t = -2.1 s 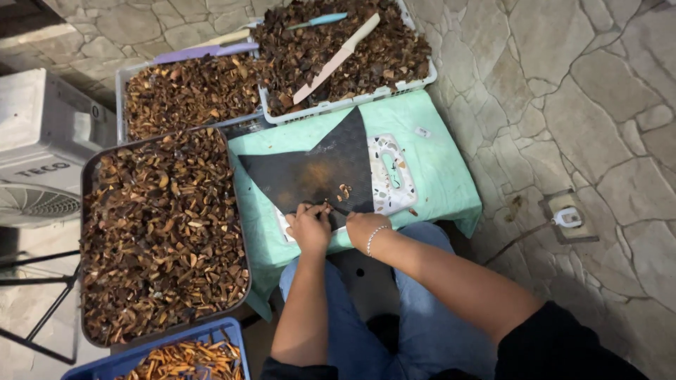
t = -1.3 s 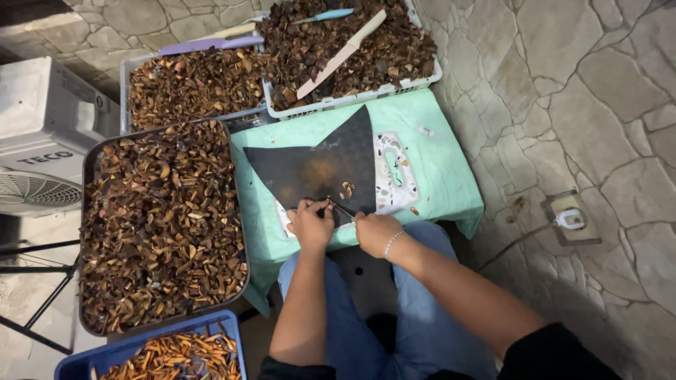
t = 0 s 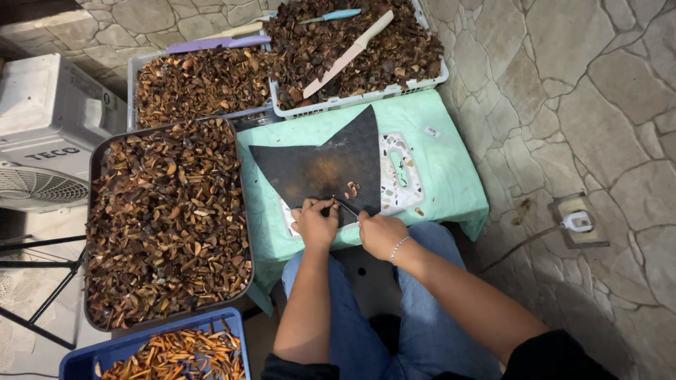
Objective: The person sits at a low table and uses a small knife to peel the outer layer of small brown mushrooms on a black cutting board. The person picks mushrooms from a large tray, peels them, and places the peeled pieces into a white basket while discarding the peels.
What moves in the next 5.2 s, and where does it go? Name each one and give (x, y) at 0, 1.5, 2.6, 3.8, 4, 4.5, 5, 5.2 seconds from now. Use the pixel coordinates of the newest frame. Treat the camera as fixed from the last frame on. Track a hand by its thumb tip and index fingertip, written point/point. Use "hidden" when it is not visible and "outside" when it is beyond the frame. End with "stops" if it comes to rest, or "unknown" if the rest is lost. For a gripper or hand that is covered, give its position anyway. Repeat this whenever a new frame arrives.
small green-handled knife: (353, 210) (350, 213) (357, 216) (353, 211) (352, 210) (349, 209) (354, 212) (369, 203)
right hand: (362, 224)/(366, 223) (365, 230)/(364, 224) (366, 234)/(373, 234) (359, 226)/(364, 222) (358, 224)/(362, 221) (358, 222)/(361, 221) (361, 222)/(366, 227) (371, 217)/(376, 220)

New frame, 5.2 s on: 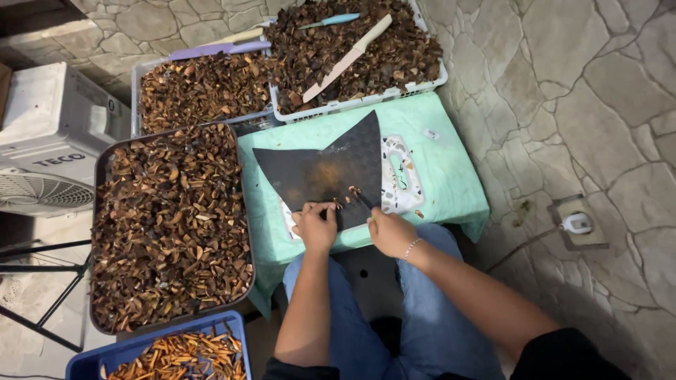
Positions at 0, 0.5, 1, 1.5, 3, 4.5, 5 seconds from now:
brown mushroom piece: (330, 210) (328, 209) (344, 198) (346, 200) (348, 197) (347, 199) (336, 204)
left hand: (332, 209)/(333, 208) (332, 208)/(329, 205) (354, 214)/(350, 199) (349, 216)/(350, 205) (350, 218)/(351, 204) (348, 218)/(351, 205) (325, 216)/(324, 203)

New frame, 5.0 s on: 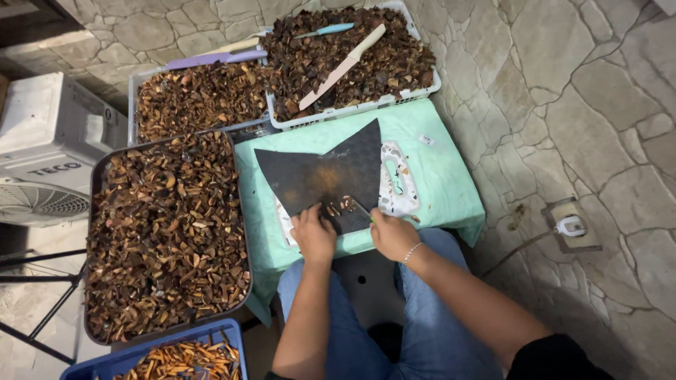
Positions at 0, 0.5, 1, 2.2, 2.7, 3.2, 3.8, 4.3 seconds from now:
small green-handled knife: (367, 213) (356, 210) (354, 195) (359, 200) stops
brown mushroom piece: (334, 209) (333, 213) (329, 211) (313, 224) hidden hidden hidden hidden
left hand: (323, 221)/(322, 208) (333, 224)/(328, 200) (330, 223)/(342, 209) (313, 219)/(310, 217) (198, 375)/(199, 369) outside (338, 223)/(335, 212) (340, 219)/(336, 220)
right hand: (374, 227)/(374, 218) (366, 230)/(364, 213) (365, 212)/(362, 197) (390, 210)/(387, 194) (392, 206)/(391, 192) (393, 207)/(391, 193) (412, 195)/(413, 185) (429, 192)/(432, 183)

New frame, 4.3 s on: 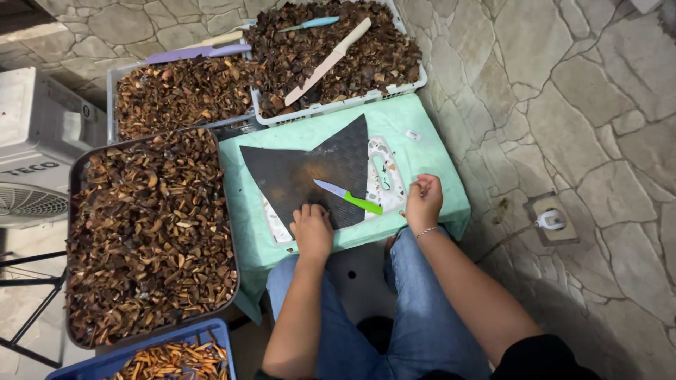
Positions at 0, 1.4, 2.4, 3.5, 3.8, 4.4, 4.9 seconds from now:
small green-handled knife: (348, 196) (348, 196) (348, 196) (348, 196) (345, 194) (356, 197) (342, 209)
dark brown mushroom piece: hidden hidden (120, 263) (139, 219) (289, 192) (317, 204) (319, 207)
left hand: (328, 215)/(323, 216) (177, 302)/(154, 292) (134, 261)/(121, 258) (147, 220)/(135, 207) (287, 196)/(293, 181) (321, 207)/(315, 195) (324, 209)/(320, 199)
right hand: (416, 187)/(419, 178) (407, 192)/(410, 182) (407, 190)/(409, 181) (390, 193)/(391, 183) (361, 216)/(356, 199) (365, 215)/(360, 196) (354, 226)/(348, 210)

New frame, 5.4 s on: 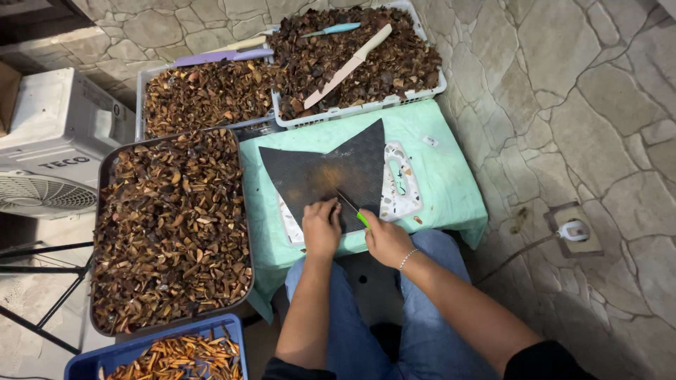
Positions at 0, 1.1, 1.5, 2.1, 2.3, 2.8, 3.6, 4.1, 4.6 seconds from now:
right hand: (369, 230)/(361, 213) (365, 233)/(355, 215) (369, 230)/(359, 210) (370, 232)/(355, 212) (370, 232)/(355, 211) (367, 232)/(351, 213) (361, 227)/(345, 209) (366, 234)/(351, 213) (365, 233)/(354, 212)

